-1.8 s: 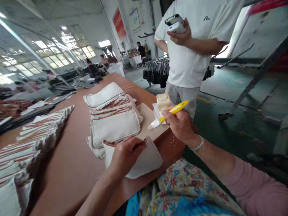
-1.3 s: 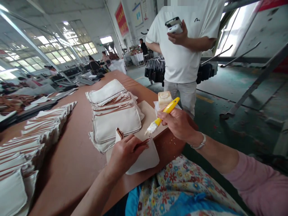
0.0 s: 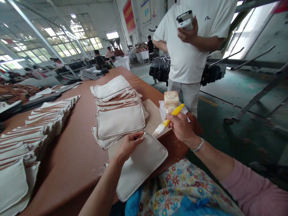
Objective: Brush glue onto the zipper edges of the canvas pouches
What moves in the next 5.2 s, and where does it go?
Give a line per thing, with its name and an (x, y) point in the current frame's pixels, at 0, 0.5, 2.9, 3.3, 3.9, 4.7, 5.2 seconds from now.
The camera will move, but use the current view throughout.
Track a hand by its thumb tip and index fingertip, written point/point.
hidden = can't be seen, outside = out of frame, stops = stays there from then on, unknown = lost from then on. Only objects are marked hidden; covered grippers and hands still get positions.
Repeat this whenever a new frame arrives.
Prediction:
yellow-handled glue brush: (168, 121) (169, 122) (180, 105) (179, 109) (189, 111) (187, 112) (174, 124)
cream canvas zipper pouch: (139, 163) (147, 168) (75, 136) stops
cream canvas zipper pouch: (121, 121) (121, 121) (122, 126) (123, 130) (126, 140) (142, 148) (147, 150)
left hand: (146, 138)/(147, 136) (154, 146)/(156, 143) (133, 114)/(131, 115) unknown
right hand: (166, 115)/(168, 119) (163, 119)/(164, 123) (177, 105)/(176, 106) (177, 110)/(176, 111) (188, 109)/(186, 111) (178, 112)/(177, 115) (174, 117)/(175, 121)

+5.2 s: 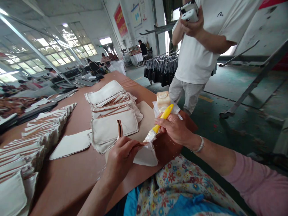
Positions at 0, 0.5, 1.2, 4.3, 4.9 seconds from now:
yellow-handled glue brush: (159, 123) (184, 115) (156, 123) hidden hidden
cream canvas zipper pouch: (137, 150) (115, 165) (123, 165) (69, 145) (71, 139)
left hand: (139, 146)/(142, 144) (106, 139)/(106, 152) (136, 141)/(133, 142) (59, 151)/(47, 149) (88, 135)/(85, 135)
right hand: (158, 117)/(160, 121) (181, 109)/(184, 113) (154, 119)/(157, 124) unknown

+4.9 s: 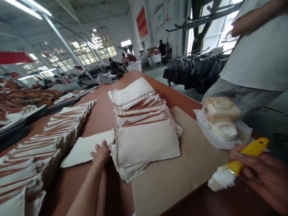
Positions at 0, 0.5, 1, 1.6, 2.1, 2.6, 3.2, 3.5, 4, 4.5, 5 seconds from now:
yellow-handled glue brush: hidden (274, 179) outside hidden hidden hidden hidden hidden outside hidden hidden
cream canvas zipper pouch: (148, 142) (147, 140) (171, 164) outside outside outside (172, 166) (174, 165) (176, 168) outside outside
left hand: (109, 144)/(105, 142) (163, 122)/(160, 120) (203, 149)/(191, 147) outside/(261, 208) outside unknown

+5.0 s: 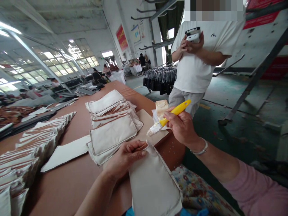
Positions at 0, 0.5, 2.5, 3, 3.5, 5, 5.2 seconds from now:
yellow-handled glue brush: (168, 119) (176, 119) hidden (169, 113) (168, 112) hidden hidden
cream canvas zipper pouch: (152, 182) (150, 186) (66, 156) stops
cream canvas zipper pouch: (113, 134) (113, 134) (113, 134) (111, 132) hidden (114, 152) (110, 154)
left hand: (147, 153)/(149, 149) (146, 155)/(147, 155) (67, 127)/(67, 126) (118, 120)/(117, 118) unknown
right hand: (164, 114)/(164, 118) (173, 113)/(172, 119) unknown

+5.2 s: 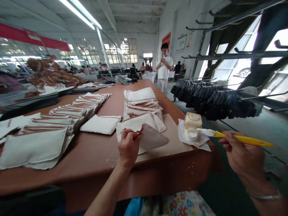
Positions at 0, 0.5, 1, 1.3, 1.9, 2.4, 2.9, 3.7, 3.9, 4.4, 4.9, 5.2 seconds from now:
yellow-handled glue brush: hidden hidden hidden (230, 135) (186, 132) (201, 132) (198, 135) (262, 144) (227, 151) (211, 152) (220, 150) (213, 153)
cream canvas zipper pouch: (147, 139) (150, 145) (150, 146) (152, 146) (157, 152) (158, 156) (160, 164) (143, 171) (138, 173) (137, 173) (138, 177) (135, 178)
left hand: (140, 135)/(137, 137) (141, 138)/(140, 141) (148, 144)/(145, 138) (154, 139)/(154, 139) (163, 142)/(163, 141) (165, 147)/(164, 147) (169, 157)/(165, 157) unknown

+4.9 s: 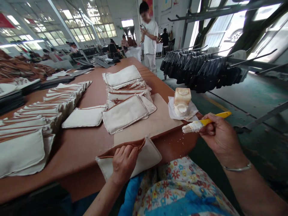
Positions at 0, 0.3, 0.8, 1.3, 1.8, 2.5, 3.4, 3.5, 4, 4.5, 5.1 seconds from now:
yellow-handled glue brush: (206, 122) (199, 127) (182, 126) (170, 128) (169, 130) (176, 130) (170, 122) (170, 123) (191, 123) (201, 131) (193, 114)
cream canvas zipper pouch: (133, 158) (131, 159) (133, 159) (136, 159) (124, 163) (138, 161) (82, 120) stops
cream canvas zipper pouch: (125, 114) (125, 114) (125, 114) (125, 114) (125, 114) (125, 114) (122, 111) (123, 110) (127, 115) (125, 117) (138, 125)
left hand: (139, 150)/(138, 150) (142, 141)/(139, 138) (148, 141)/(148, 141) (152, 146)/(151, 145) (152, 151)/(152, 153) (136, 151)/(133, 154) (126, 100)/(125, 100) (130, 99)/(129, 100) (130, 106)/(129, 106) (130, 112)/(129, 112) (141, 118)/(141, 116)
right hand: (206, 116)/(209, 121) (200, 119)/(203, 123) (181, 120)/(182, 125) (168, 121)/(168, 126) (169, 125)/(170, 130) (173, 123)/(174, 126) (170, 116)/(171, 120) (170, 116)/(171, 121) (191, 115)/(190, 119) (202, 122)/(199, 125) (194, 106)/(192, 110)

